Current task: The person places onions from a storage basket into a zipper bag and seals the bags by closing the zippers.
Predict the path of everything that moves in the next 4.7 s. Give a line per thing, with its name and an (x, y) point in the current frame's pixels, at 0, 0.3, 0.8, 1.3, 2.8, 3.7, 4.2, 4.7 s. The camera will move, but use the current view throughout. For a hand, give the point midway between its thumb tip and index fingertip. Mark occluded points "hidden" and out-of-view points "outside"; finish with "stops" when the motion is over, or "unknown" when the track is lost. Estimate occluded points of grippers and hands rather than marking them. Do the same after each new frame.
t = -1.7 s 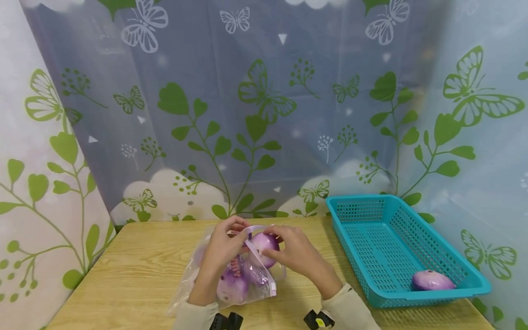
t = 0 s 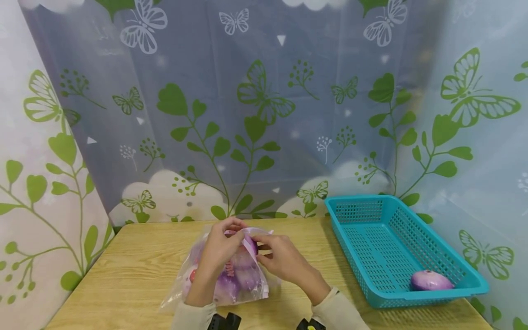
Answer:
purple onion: (249, 254) (252, 277) stops
purple onion: (431, 282) (431, 282) (431, 282) hidden (429, 282) (411, 282) (410, 280) (405, 271)
right hand: (253, 243) (259, 245) (287, 233) (325, 229) (407, 261) (392, 265) (393, 265) (389, 255)

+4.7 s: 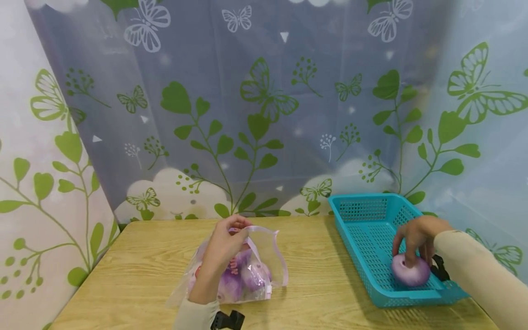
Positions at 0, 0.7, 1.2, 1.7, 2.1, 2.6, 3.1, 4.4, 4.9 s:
purple onion: (410, 270) (386, 238) (355, 232) (320, 246) (305, 252) (304, 259) (289, 255) (264, 253) (251, 256)
right hand: (393, 254) (373, 228) (344, 224) (312, 235) (299, 241) (299, 248) (286, 244) (267, 245) (262, 250)

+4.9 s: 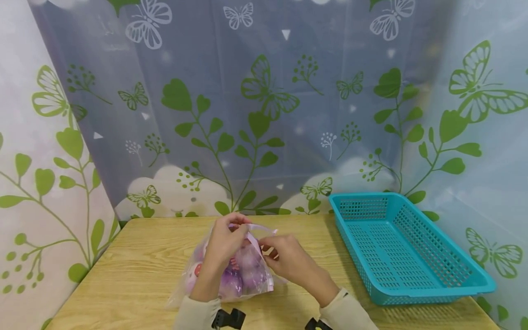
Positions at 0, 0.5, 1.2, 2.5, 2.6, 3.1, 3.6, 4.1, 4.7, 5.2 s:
clear zipper bag with onions: (236, 266) (238, 266) (254, 268) (279, 251) (279, 250) (280, 253) (279, 250) (272, 256) (269, 256) (268, 255)
left hand: (252, 222) (250, 221) (254, 219) (238, 217) (235, 216) (234, 217) (235, 214) (231, 211) stops
right hand: (262, 247) (278, 233) (280, 235) (321, 202) (324, 202) (328, 205) (316, 197) (242, 205) (233, 211) (240, 211)

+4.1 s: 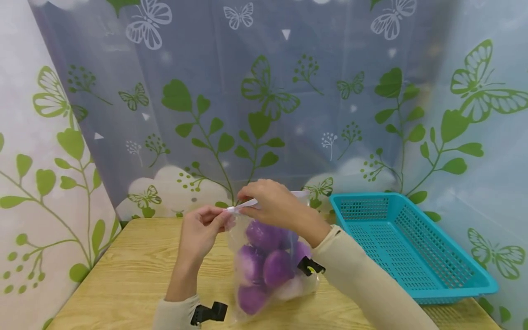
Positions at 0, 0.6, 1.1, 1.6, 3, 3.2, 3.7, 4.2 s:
clear zipper bag with onions: (272, 257) (269, 257) (268, 255) (267, 256) (268, 252) (269, 252) (263, 248) (259, 247)
left hand: (231, 211) (231, 211) (230, 211) (230, 211) (226, 209) (226, 210) (216, 208) (213, 207)
right hand: (242, 206) (233, 212) (241, 211) (235, 214) (275, 208) (278, 207) (295, 203) (307, 202)

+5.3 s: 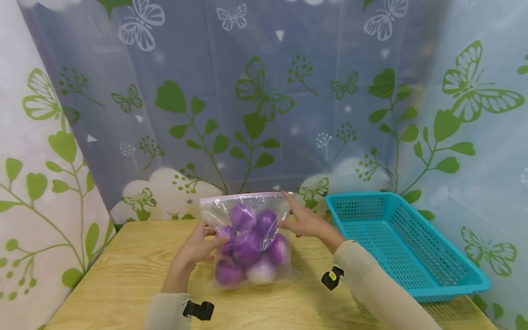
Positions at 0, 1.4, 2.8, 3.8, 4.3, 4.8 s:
right hand: (279, 204) (264, 227) (264, 227) stops

